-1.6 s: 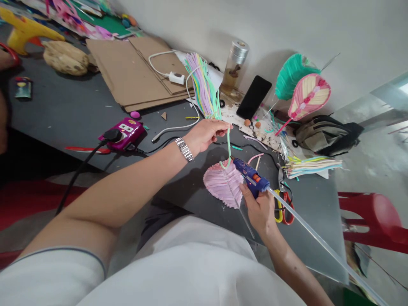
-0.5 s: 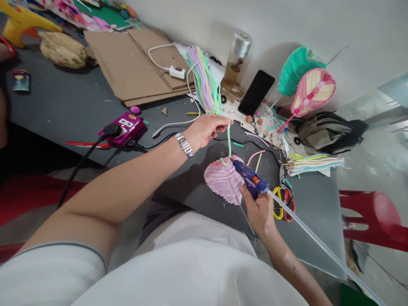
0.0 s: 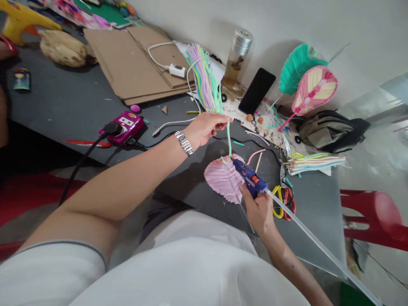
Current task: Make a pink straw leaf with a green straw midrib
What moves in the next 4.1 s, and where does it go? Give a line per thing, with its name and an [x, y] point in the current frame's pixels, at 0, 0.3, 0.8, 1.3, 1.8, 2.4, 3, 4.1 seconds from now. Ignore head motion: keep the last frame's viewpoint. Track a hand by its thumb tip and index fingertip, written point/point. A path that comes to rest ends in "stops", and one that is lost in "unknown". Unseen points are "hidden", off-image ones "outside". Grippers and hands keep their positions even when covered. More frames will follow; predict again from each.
blue hot glue gun: [251, 178] [250, 179] [250, 180] [248, 180] [247, 181] [246, 181] [245, 182] [258, 192]
right hand: [242, 186]/[242, 189] [240, 186]/[243, 192] [240, 187]/[243, 192] [240, 187]/[242, 193] [239, 189]/[241, 195] [239, 189]/[242, 197] [238, 190]/[242, 198] [250, 200]/[249, 200]

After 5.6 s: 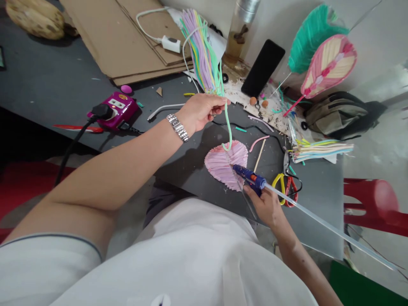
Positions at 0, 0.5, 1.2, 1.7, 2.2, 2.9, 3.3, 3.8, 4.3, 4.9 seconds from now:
blue hot glue gun: [251, 178] [253, 183] [256, 189] [259, 194] [262, 200] [264, 206] [266, 208] [265, 206] [262, 201] [284, 207]
right hand: [246, 186]/[247, 188] [248, 191]/[251, 195] [251, 197]/[254, 202] [254, 202]/[260, 210] [258, 208]/[261, 216] [260, 213]/[261, 216] [262, 216]/[264, 221] [261, 214]/[263, 219] [259, 208]/[261, 214] [274, 218]/[272, 219]

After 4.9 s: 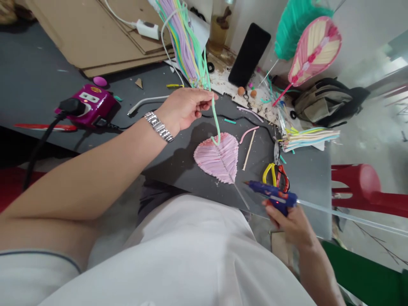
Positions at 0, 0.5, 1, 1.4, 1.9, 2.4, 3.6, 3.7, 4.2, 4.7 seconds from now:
blue hot glue gun: [274, 196] [318, 186] [312, 179] [312, 186] stops
green straw: [216, 121] [222, 130] [234, 144] [232, 150] [234, 149] [233, 173] [249, 168] [249, 169] [235, 165] [231, 168]
left hand: [215, 98]/[213, 100] [228, 111]/[226, 112] [248, 132]/[245, 137] [258, 140]/[251, 143] [256, 143]/[252, 137] [250, 143]/[251, 142] [243, 159]/[250, 164] [242, 157]/[248, 162] [211, 140]/[217, 142] [210, 144]/[217, 144]
right hand: [265, 207]/[264, 208] [313, 184]/[309, 190] [315, 183]/[313, 179] [258, 147]/[254, 142] [253, 141]/[248, 142] [252, 151]/[251, 153] [264, 174]/[260, 170] [263, 173]/[259, 171] [261, 179]/[257, 182] [255, 190]/[251, 194]

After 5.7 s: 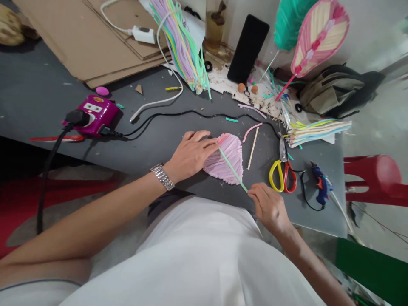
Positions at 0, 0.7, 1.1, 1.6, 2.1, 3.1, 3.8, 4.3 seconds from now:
left hand: [209, 152]/[222, 147] [209, 154]/[222, 152] [209, 155]/[223, 154] [210, 157]/[222, 154] [212, 158]/[221, 158] [222, 168]/[226, 160] [224, 176]/[227, 161] [225, 176]/[227, 164]

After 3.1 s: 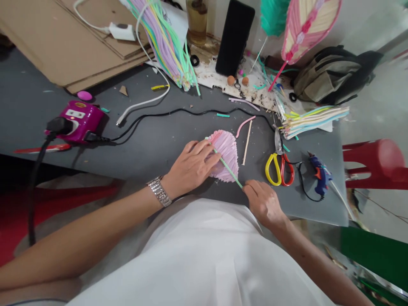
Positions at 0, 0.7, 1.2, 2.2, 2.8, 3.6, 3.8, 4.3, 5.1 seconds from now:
left hand: [216, 166]/[220, 157] [218, 174]/[221, 158] [219, 174]/[221, 161] [225, 184]/[226, 167] [227, 187]/[227, 168] [226, 189]/[230, 175] [229, 192]/[231, 175] [228, 193]/[234, 179] [229, 195]/[236, 181]

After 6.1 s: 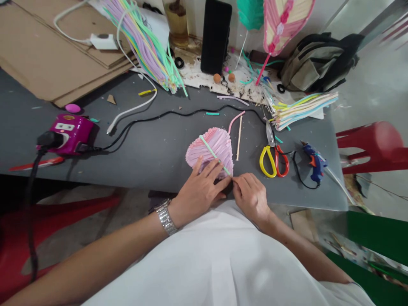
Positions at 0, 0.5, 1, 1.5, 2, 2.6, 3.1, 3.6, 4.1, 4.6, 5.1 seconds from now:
left hand: [224, 193]/[230, 178] [226, 189]/[228, 170] [211, 164]/[208, 146] [205, 153]/[209, 147] [200, 151]/[208, 147] [209, 155]/[211, 147] [209, 157]/[212, 147] [209, 157]/[211, 148] [205, 155]/[204, 132] [206, 155]/[210, 140] [207, 156]/[211, 143]
right hand: [237, 182]/[232, 186] [235, 183]/[230, 184] [233, 182]/[231, 187] [224, 166]/[220, 169] [215, 152]/[215, 155] [226, 168]/[224, 168] [237, 181]/[234, 182] [238, 181]/[235, 187] [210, 148]/[209, 147] [221, 163]/[219, 164] [233, 175]/[228, 175]

